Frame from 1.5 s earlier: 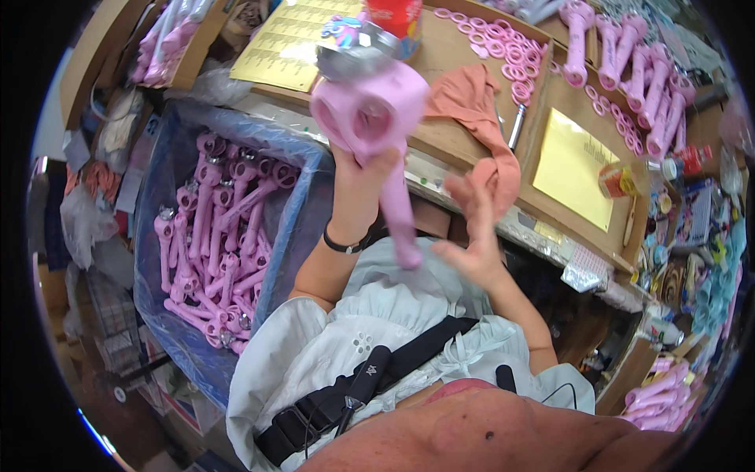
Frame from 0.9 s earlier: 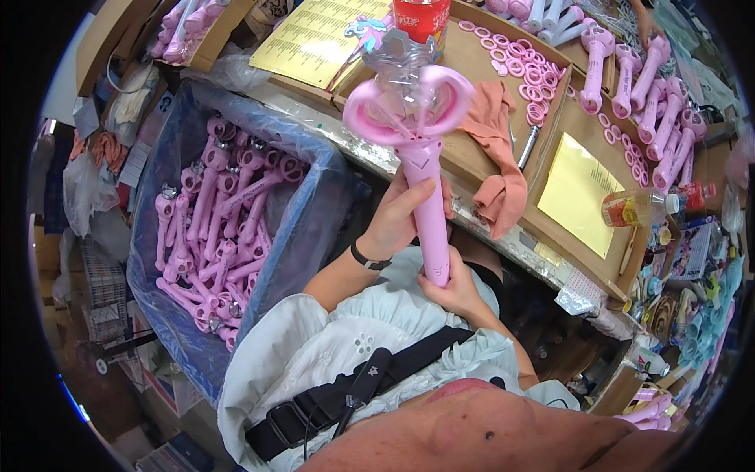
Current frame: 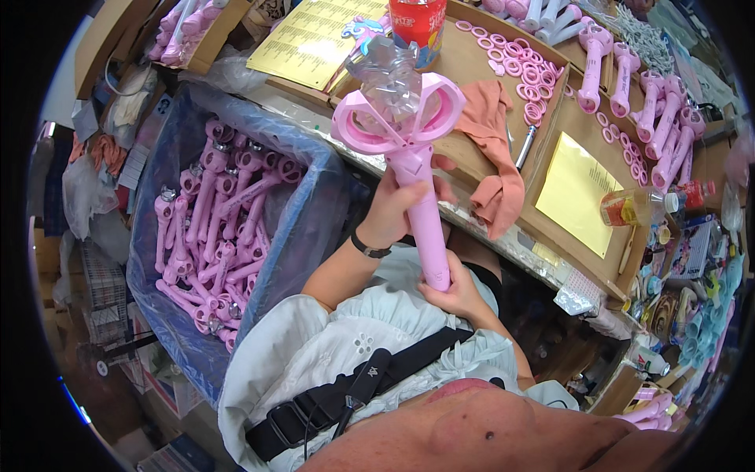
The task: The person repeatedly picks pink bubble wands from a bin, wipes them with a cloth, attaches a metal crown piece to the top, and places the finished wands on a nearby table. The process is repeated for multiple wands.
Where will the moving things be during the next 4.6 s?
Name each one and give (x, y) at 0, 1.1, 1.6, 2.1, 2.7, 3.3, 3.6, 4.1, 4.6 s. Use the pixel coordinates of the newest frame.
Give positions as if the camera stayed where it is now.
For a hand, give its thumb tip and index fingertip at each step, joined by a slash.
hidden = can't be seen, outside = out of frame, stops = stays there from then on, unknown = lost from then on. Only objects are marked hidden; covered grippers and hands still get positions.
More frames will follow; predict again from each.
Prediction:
pink bubble wand with silver crown: (413, 169) (447, 164) (430, 176) (433, 165) (393, 162) (392, 154) (402, 161) (399, 156) (399, 155)
clear bottle of yellow liquid: (634, 208) (634, 208) (634, 208) (634, 208) (634, 208) (634, 205) (617, 167) (591, 127) (591, 127)
left hand: (415, 173)/(429, 137) (375, 125)/(372, 105) (407, 135)/(378, 106) (388, 131)/(354, 107) (388, 123)/(377, 112) (402, 136)/(382, 116) (414, 154)/(397, 126) stops
right hand: (419, 289)/(426, 250) (442, 275)/(448, 249) (446, 269)/(463, 243) (442, 273)/(458, 242) (639, 217)/(676, 236) (623, 202)/(657, 205) (603, 174)/(637, 163) (594, 180)/(604, 161) (598, 181)/(604, 171)

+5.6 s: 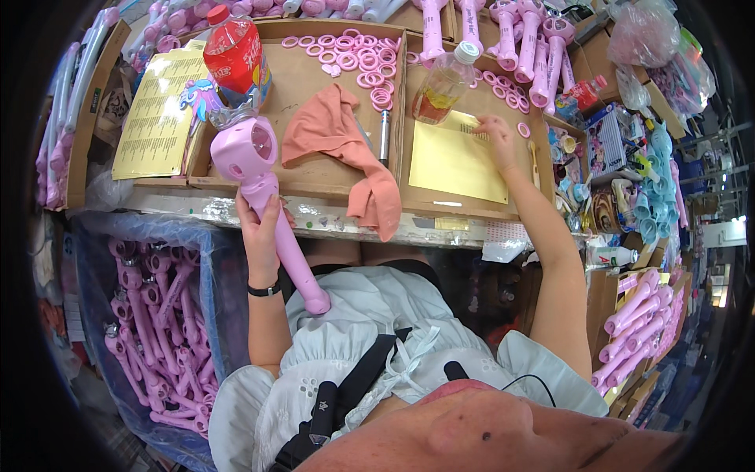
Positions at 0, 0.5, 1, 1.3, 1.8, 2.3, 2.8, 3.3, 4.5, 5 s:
pink bubble wand with silver crown: (268, 204) (227, 242) (288, 236) (312, 239) (324, 233) (324, 231) (323, 231) (323, 234) (328, 250) (287, 249)
clear label sticker with black text: hidden (508, 104) (426, 198) (387, 198) (375, 196) (373, 195) (374, 195) (374, 195) (374, 203) (352, 204)
left hand: (274, 198)/(255, 179) (200, 278)/(204, 202) (289, 253)/(284, 207) (317, 252)/(305, 208) (332, 247)/(311, 207) (332, 247)/(310, 207) (335, 248)/(310, 206) (329, 251)/(311, 208) (348, 271)/(307, 230) (305, 277)/(274, 226)
right hand: (484, 124)/(477, 127) (521, 104)/(515, 103) (454, 188)/(458, 182) (415, 200)/(418, 191) (407, 197)/(410, 188) (405, 195)/(410, 187) (407, 197)/(411, 186) (404, 198)/(410, 188) (399, 202)/(409, 192) (420, 184)/(447, 160)

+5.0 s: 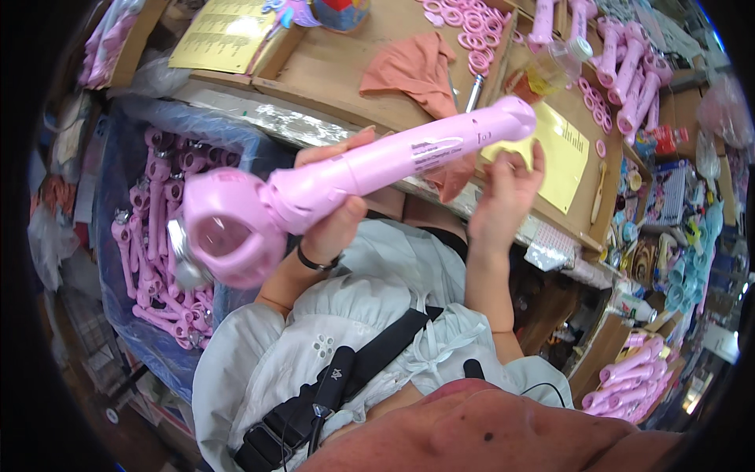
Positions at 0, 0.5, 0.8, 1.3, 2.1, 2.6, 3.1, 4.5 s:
pink bubble wand with silver crown: (348, 175) (380, 93) (394, 77) (374, 90) (405, 124) (396, 149) (395, 143) (398, 142)
small metal blade: hidden hidden hidden hidden hidden (488, 215) (471, 181) (409, 153)
clear label sticker with black text: (436, 150) (383, 174) (405, 158) (390, 179) (422, 188) (409, 181) (402, 182) (400, 186)
left hand: (359, 210)/(341, 146) (361, 96)/(374, 65) (375, 130)/(379, 64) (316, 119)/(436, 112) (426, 219)/(426, 128) (372, 146)/(412, 160) (366, 144)/(410, 166) (363, 144)/(410, 169)
right hand: (500, 158)/(531, 146) (378, 246)/(379, 188) (390, 221)/(403, 176) (383, 245)/(387, 199) (406, 271)/(384, 243) (498, 235)/(512, 223) (474, 187)/(478, 182) (427, 154)/(438, 151)

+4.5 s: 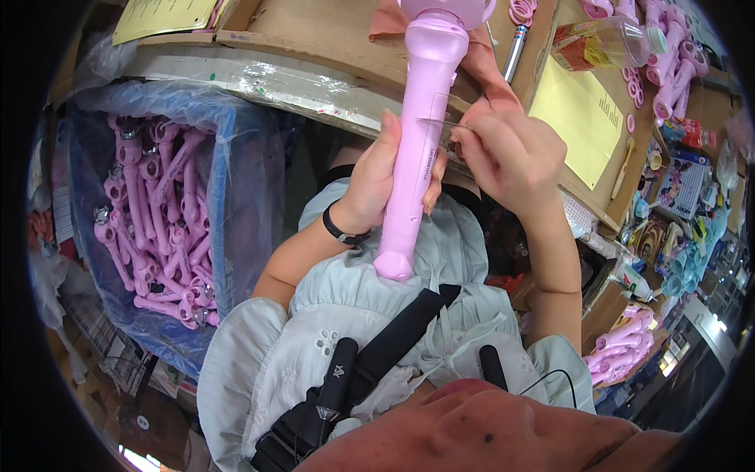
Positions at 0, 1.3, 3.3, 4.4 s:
pink bubble wand with silver crown: (425, 106) (420, 110) (371, 92) hidden
small metal blade: (440, 123) (546, 99) (521, 183) (521, 183)
left hand: (378, 110)/(439, 141) (371, 108)/(445, 116) (250, 74)/outside (240, 239)/(253, 216)
right hand: (467, 129)/(483, 129) (537, 113)/(549, 109) (403, 244)/(403, 212) (664, 48)/(665, 49)

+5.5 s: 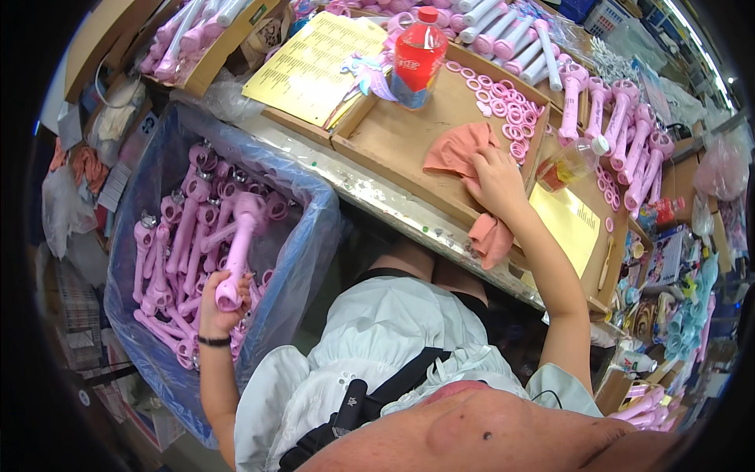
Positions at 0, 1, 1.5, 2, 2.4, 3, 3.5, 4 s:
pink bubble wand with silver crown: (239, 248) (493, 205) (502, 212) (488, 180) (386, 202) (390, 202) (379, 203) (385, 198)
salmon-orange cloth: (474, 171) (473, 168) (501, 182) (434, 265) (451, 297) (460, 293) (457, 311) (455, 309)
left hand: (231, 272)/(249, 275) (442, 303)/(448, 264) (429, 275)/(438, 245) (415, 220)/(421, 196) (324, 176)/(378, 148) (307, 172)/(372, 149) (305, 179)/(366, 153) (317, 169)/(373, 146)
right hand: (472, 173)/(475, 162) (538, 165)/(521, 150) (544, 175)/(530, 155) (422, 265)/(437, 231) (457, 289)/(464, 257) (471, 279)/(458, 266) (468, 273)/(440, 295) (474, 271)/(443, 271)

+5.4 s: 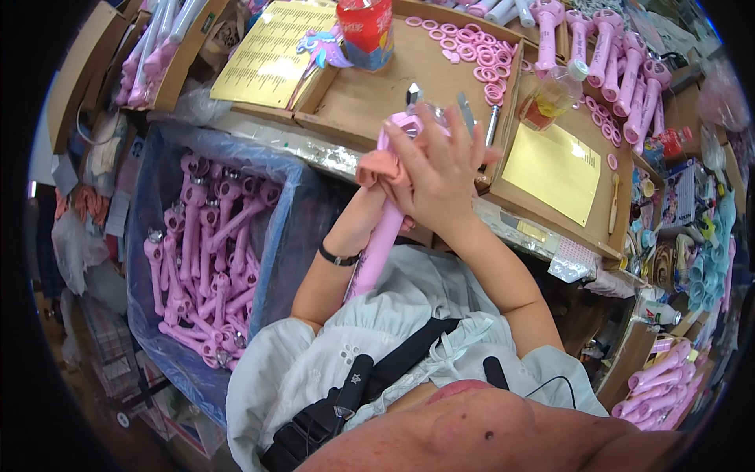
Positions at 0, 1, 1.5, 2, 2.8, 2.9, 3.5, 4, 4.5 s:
pink bubble wand with silver crown: (389, 218) (402, 214) (401, 221) (384, 212) (374, 213) (374, 212) (364, 209) (371, 208) (381, 202)
salmon-orange cloth: (382, 169) (466, 158) (483, 161) (503, 142) (458, 110) stops
left hand: (383, 163)/(410, 170) (434, 218)/(405, 163) (376, 179)/(436, 194) (362, 174)/(415, 190) (348, 174)/(407, 172) (348, 172)/(406, 176) (348, 172)/(410, 168) (358, 177)/(438, 183) (392, 201)/(364, 149)
right hand: (400, 164)/(404, 124) (462, 151)/(470, 134) (470, 163)/(456, 149) (524, 119)/(510, 105) (415, 179)/(422, 162) (420, 179)/(426, 167) (467, 248)/(474, 241) (540, 359)/(541, 365) (521, 253)/(528, 242)

